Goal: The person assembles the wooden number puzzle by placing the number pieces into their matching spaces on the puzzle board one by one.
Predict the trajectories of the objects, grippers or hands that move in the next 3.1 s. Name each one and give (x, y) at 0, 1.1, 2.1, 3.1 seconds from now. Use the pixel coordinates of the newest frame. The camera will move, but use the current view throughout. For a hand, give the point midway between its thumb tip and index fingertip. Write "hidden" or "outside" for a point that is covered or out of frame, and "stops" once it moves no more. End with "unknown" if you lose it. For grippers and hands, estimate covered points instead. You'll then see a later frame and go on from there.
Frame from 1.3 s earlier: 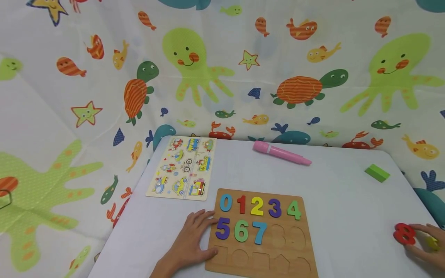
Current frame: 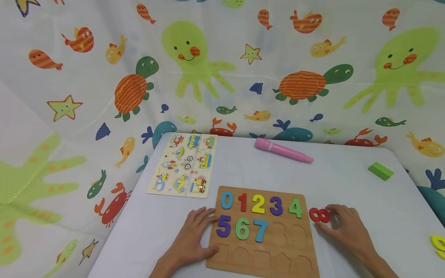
red wooden number 8: (320, 215) (326, 215) (287, 226) (279, 231)
right hand: (320, 218) (326, 219) (286, 229) (278, 235)

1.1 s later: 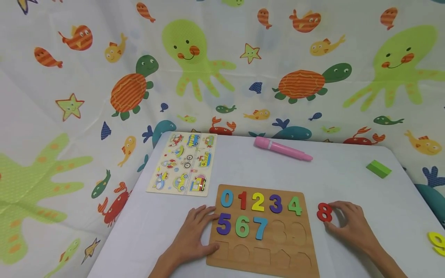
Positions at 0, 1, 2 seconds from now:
red wooden number 8: (325, 212) (286, 224) (278, 229)
right hand: (325, 217) (286, 227) (278, 232)

